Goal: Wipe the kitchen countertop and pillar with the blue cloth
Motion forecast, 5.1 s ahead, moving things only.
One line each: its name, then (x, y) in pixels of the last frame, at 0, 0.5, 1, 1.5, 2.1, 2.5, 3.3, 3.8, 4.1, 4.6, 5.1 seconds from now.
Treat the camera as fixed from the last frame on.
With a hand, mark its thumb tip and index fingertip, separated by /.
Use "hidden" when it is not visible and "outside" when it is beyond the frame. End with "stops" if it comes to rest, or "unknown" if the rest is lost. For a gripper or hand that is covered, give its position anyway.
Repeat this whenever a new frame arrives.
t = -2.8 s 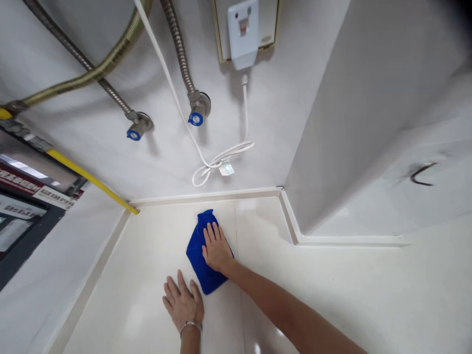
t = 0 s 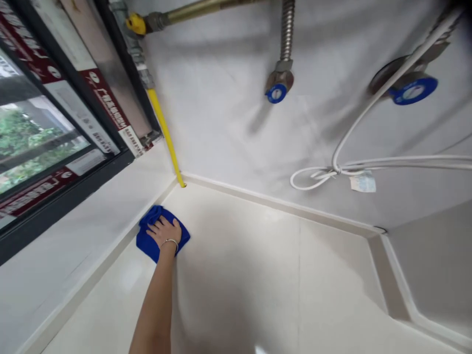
blue cloth: (162, 234) (188, 204) (225, 212) (305, 240) (346, 297) outside outside outside outside outside hidden
left hand: (173, 221)/(159, 217) (200, 196)/(190, 190) (240, 210)/(233, 197) (329, 246)/(325, 227) (372, 316)/(375, 290) outside outside outside outside outside unknown

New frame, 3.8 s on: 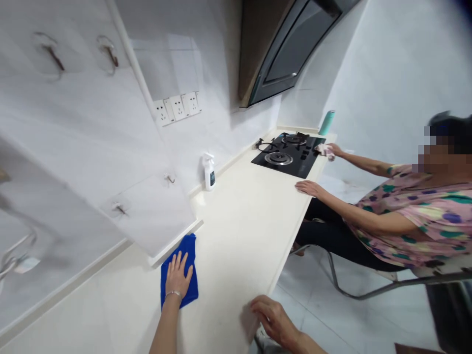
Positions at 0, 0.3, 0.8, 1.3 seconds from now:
blue cloth: (179, 272) (153, 334) (212, 344) (256, 270)
left hand: (189, 266)/(185, 253) (166, 320)/(158, 302) (227, 353)/(228, 322) (268, 289)/(277, 271)
right hand: (260, 314)/(251, 315) (245, 324)/(237, 328) (260, 313)/(250, 313) (288, 293)/(276, 289)

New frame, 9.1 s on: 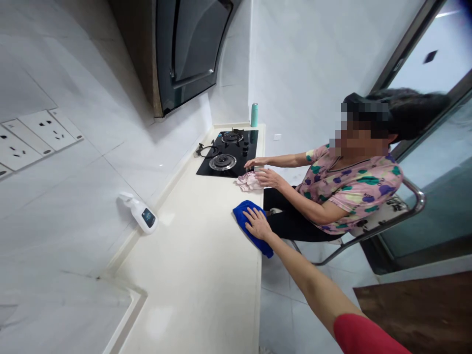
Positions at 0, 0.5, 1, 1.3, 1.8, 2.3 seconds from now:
blue cloth: (252, 226) (247, 275) (236, 352) outside outside outside
right hand: (246, 224)/(243, 212) (239, 276)/(234, 256) outside/(213, 326) outside outside outside

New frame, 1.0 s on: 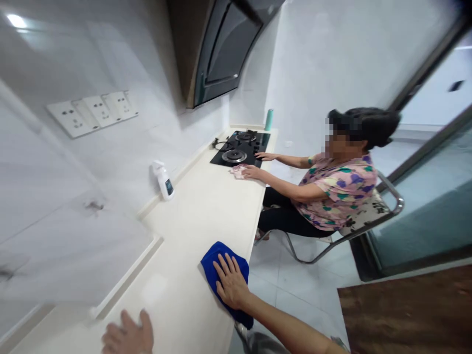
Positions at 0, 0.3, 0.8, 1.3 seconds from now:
blue cloth: (227, 280) (206, 323) outside (213, 325)
left hand: (140, 313)/(122, 314) (137, 321)/(121, 321) outside outside
right hand: (216, 286)/(213, 263) (190, 344)/(185, 309) outside (208, 335)/(196, 313)

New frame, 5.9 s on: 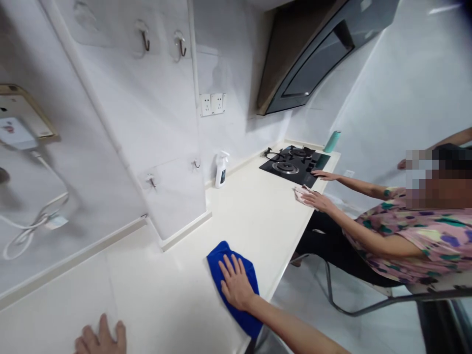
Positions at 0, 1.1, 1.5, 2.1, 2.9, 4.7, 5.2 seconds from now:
blue cloth: (235, 285) (210, 254) (170, 309) (147, 260) (155, 298) (100, 292) outside
left hand: (116, 324)/(102, 318) (116, 330)/(101, 322) (115, 332)/(102, 323) (118, 337)/(104, 327) (112, 339)/(99, 329) (111, 283)/(103, 274) outside
right hand: (220, 286)/(218, 263) (196, 252)/(197, 237) (151, 329)/(145, 300) (132, 261)/(135, 244) (137, 302)/(139, 277) unknown

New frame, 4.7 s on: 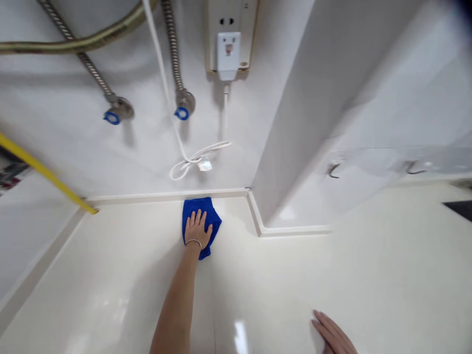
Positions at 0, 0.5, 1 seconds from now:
blue cloth: (200, 225) (110, 266) (95, 346)
left hand: (209, 225)/(204, 212) (123, 258)/(112, 249) (117, 324)/(99, 312)

